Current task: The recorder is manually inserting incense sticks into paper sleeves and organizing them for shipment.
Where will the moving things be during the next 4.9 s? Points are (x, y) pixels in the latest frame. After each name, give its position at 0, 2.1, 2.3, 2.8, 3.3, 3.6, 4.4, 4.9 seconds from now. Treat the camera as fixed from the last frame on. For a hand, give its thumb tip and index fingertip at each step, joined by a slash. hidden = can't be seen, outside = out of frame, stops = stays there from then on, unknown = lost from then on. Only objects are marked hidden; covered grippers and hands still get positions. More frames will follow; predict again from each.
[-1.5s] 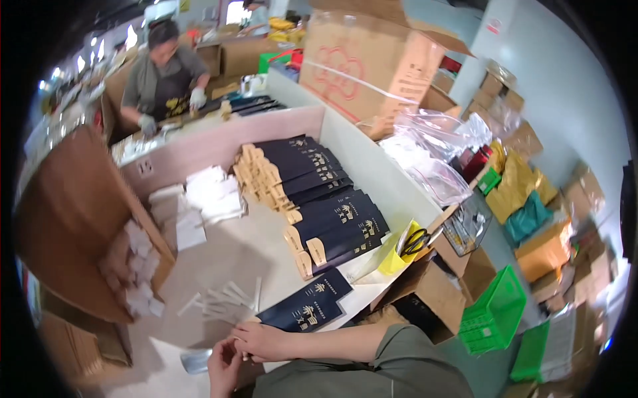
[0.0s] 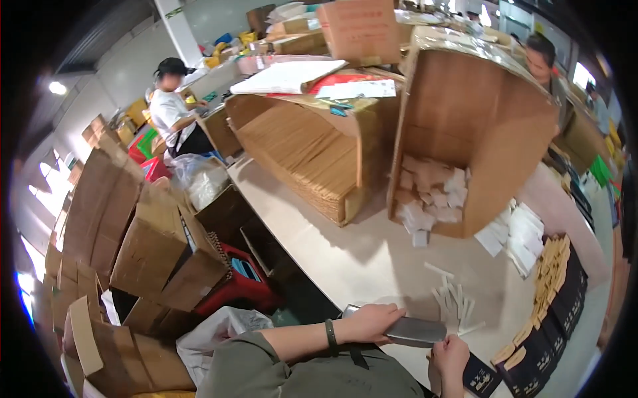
metal loading scoop: (399, 328) (396, 315) (400, 316) (386, 306) (386, 306) (386, 306) (386, 306) (404, 317)
navy and tan paper sleeve: (478, 376) (464, 340) (464, 340) (464, 340) (469, 353) (473, 358) (457, 360) (501, 346)
pair of wooden sticks: hidden hidden hidden hidden hidden (306, 148) (402, 307) hidden
folded white napkin with wrapped toothpick: hidden (479, 269) (432, 288) (390, 312) (395, 314) (395, 314) (403, 311) hidden
left hand: (391, 339)/(405, 313) (391, 306)/(395, 298) (389, 309)/(391, 294) (317, 165)/(313, 162) (319, 167)/(315, 165) (296, 159)/(294, 155) (391, 304)/(396, 295) (380, 316)/(386, 299)
right hand: (438, 341)/(443, 348) (484, 288)/(487, 287) (435, 314)/(439, 312) (400, 324)/(404, 319) (415, 334)/(419, 329) (418, 339)/(426, 332) (406, 343)/(420, 330) (456, 331)/(460, 331)

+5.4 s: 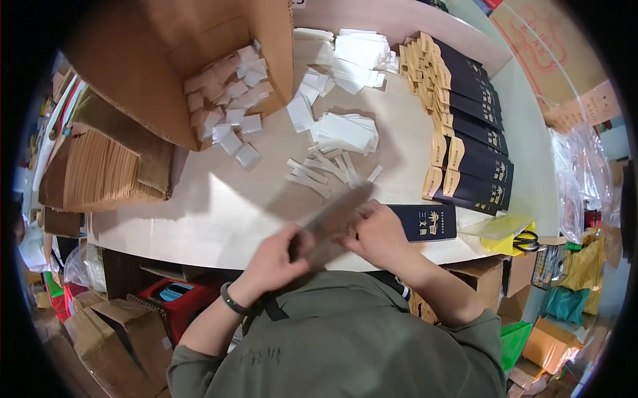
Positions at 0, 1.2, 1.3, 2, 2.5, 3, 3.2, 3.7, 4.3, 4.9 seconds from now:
metal loading scoop: (337, 214) (280, 233) (280, 233) (280, 233) (280, 233) (280, 233) (280, 233) (284, 203) (305, 218) (261, 232)
navy and tan paper sleeve: (417, 223) (372, 233) (372, 233) (372, 233) (380, 227) (380, 239) (380, 239) (471, 164) (479, 193) (479, 193)
navy and tan paper sleeve: hidden hidden hidden hidden hidden (410, 231) (410, 231) (410, 231) (417, 223) (362, 231)
pair of wooden sticks: hidden hidden hidden hidden (166, 223) (293, 226) hidden hidden hidden hidden
folded white napkin with wrapped toothpick: hidden hidden (346, 128) (277, 234) (276, 235) hidden hidden hidden hidden hidden
small white square packet: hidden (264, 178) (269, 222) (246, 236) (246, 236) hidden hidden hidden hidden hidden
left hand: (306, 263)/(302, 238) (253, 184)/(254, 175) (266, 222)/(265, 211) (136, 154)/(135, 162) (164, 235)/(169, 233) (281, 227)/(279, 219) (297, 227)/(296, 214) (281, 246)/(265, 233) (283, 244)/(273, 218) (247, 173)/(237, 148)
right hand: (341, 237)/(357, 228) (376, 152)/(377, 147) (367, 136)/(369, 131) (296, 234)/(299, 231) (314, 247)/(320, 234) (317, 253)/(317, 235) (318, 250)/(317, 229) (389, 182)/(397, 175) (339, 227)/(352, 225) (353, 183)/(357, 179)

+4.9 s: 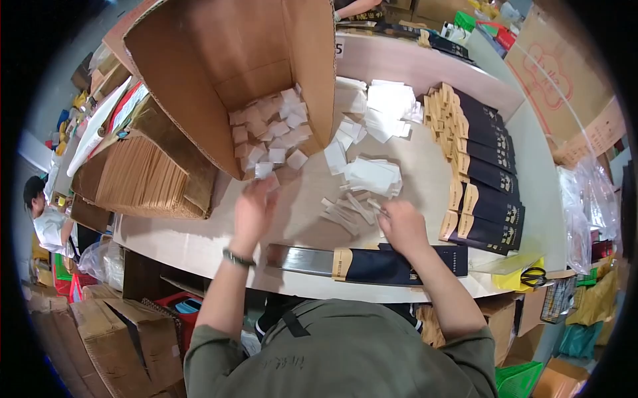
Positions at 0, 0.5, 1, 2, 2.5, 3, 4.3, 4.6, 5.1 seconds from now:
metal loading scoop: (301, 260) (301, 260) (301, 260) (301, 260) (301, 260) (301, 260) (317, 278) (295, 264) (295, 264)
navy and tan paper sleeve: (379, 267) (379, 267) (379, 267) (410, 265) (399, 269) (402, 275) (486, 219) stops
navy and tan paper sleeve: hidden hidden hidden hidden (436, 254) (436, 254) (426, 262) (390, 265) (390, 265)
pair of wooden sticks: hidden hidden hidden (135, 188) (304, 259) hidden hidden hidden hidden
folded white napkin with wrapped toothpick: hidden hidden (363, 173) (310, 259) (307, 263) hidden hidden hidden hidden
small white square packet: (269, 183) (271, 185) (274, 238) (282, 257) hidden hidden hidden hidden hidden
left hand: (281, 207)/(273, 184) (273, 192)/(270, 185) (276, 245)/(268, 232) (159, 229)/(155, 220) (278, 259)/(280, 253) (326, 271)/(321, 246) (319, 290)/(317, 258) (288, 205)/(285, 192) (278, 186)/(273, 168)
right hand: (375, 223)/(377, 220) (389, 209)/(391, 208) (381, 177)/(384, 175) (339, 270)/(340, 259) (338, 284)/(342, 269) (339, 281)/(335, 261) (359, 262)/(368, 264) (379, 233)/(387, 232) (386, 191)/(387, 189)

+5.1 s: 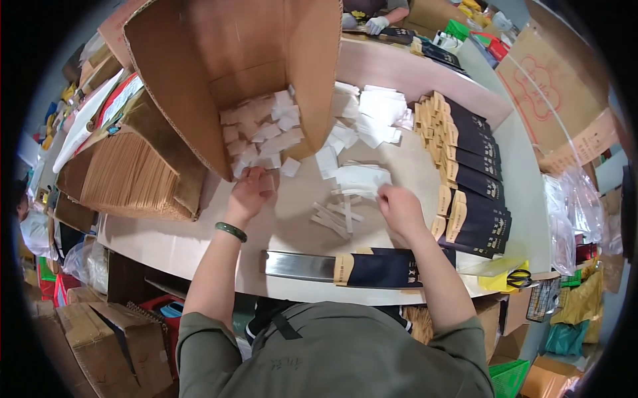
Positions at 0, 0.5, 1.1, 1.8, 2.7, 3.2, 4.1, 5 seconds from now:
metal loading scoop: (299, 266) (299, 266) (299, 266) (299, 266) (299, 266) (299, 266) (336, 254) (289, 262)
navy and tan paper sleeve: (379, 270) (379, 270) (379, 270) (379, 270) (397, 280) (399, 281) (479, 226) (479, 226)
navy and tan paper sleeve: hidden hidden hidden (432, 263) (432, 263) (432, 263) (424, 268) (382, 275)
folded white napkin with wrapped toothpick: hidden (359, 181) (289, 259) (280, 272) (314, 261) hidden hidden hidden
small white square packet: (266, 183) (276, 212) hidden hidden hidden hidden hidden hidden
left hand: (271, 190)/(267, 171) (274, 213)/(264, 202) (283, 260)/(271, 250) (136, 192)/(136, 187) (295, 264)/(294, 257) (326, 270)/(323, 253) (319, 290)/(314, 271) (285, 181)/(291, 169)
right hand: (380, 199)/(382, 197) (377, 185)/(381, 184) (304, 267)/(307, 262) (285, 274)/(290, 264) (333, 292)/(335, 275) (335, 286)/(333, 269) (356, 274)/(369, 268) (346, 221)/(352, 220)

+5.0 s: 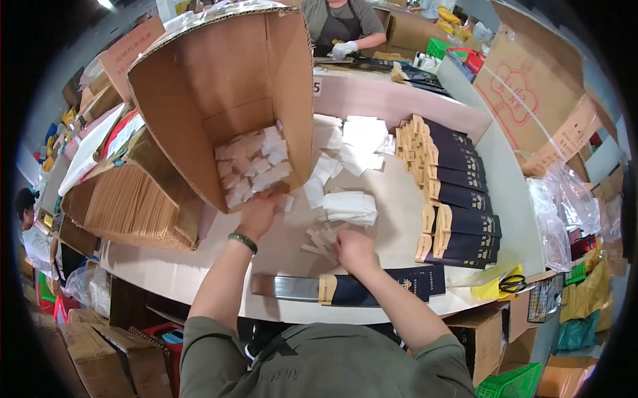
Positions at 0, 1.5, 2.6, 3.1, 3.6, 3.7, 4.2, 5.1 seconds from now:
metal loading scoop: (286, 288) (286, 288) (296, 288) (365, 288) (318, 284) (314, 290) (271, 288) (271, 288)
navy and tan paper sleeve: (367, 290) (367, 290) (389, 292) (462, 237) stops
navy and tan paper sleeve: hidden hidden (410, 274) (416, 280) (403, 279) (398, 278) (354, 286) (354, 286)
small white square packet: hidden (288, 201) (288, 201) (288, 201) (288, 201) (288, 201) (289, 199) (279, 294)
left hand: (275, 209)/(281, 197) (147, 216)/(147, 214) (301, 304)/(296, 273) (344, 326)/(345, 305) (296, 312)/(288, 281) (296, 318)/(292, 284) (287, 210)/(287, 198) (237, 270)/(229, 259)
right hand: (335, 244)/(341, 242) (301, 295)/(300, 284) (323, 307)/(319, 295) (363, 302)/(368, 288) (347, 283)/(355, 286) (337, 287)/(345, 288) (345, 238)/(343, 233) (332, 226)/(337, 224)

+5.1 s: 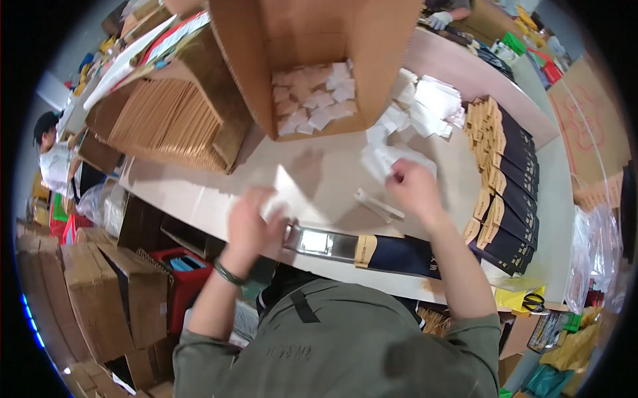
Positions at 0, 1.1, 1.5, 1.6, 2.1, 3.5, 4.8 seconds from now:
metal loading scoop: (320, 243) (320, 243) (320, 243) (320, 243) (320, 243) (340, 253) (325, 241)
navy and tan paper sleeve: (399, 255) (399, 255) (429, 257) (429, 256) (417, 268) (512, 234) (512, 234)
navy and tan paper sleeve: hidden hidden hidden hidden (459, 264) (423, 257) (403, 259)
pair of wooden sticks: hidden (241, 163) (295, 242) (309, 239) hidden hidden hidden
folded white napkin with wrapped toothpick: (379, 162) (315, 240) (315, 240) (315, 240) hidden hidden hidden
left hand: (274, 206)/(268, 192) (218, 211)/(224, 203) (252, 236)/(253, 236) (270, 234)/(270, 233) (345, 245)/(346, 226) (326, 274)/(334, 237) (308, 246)/(308, 226)
right hand: (388, 184)/(392, 183) (328, 255)/(333, 241) (358, 272)/(369, 256) (357, 272)/(366, 257) (351, 268)/(354, 249) (359, 255)/(366, 256) (410, 156)/(414, 157)

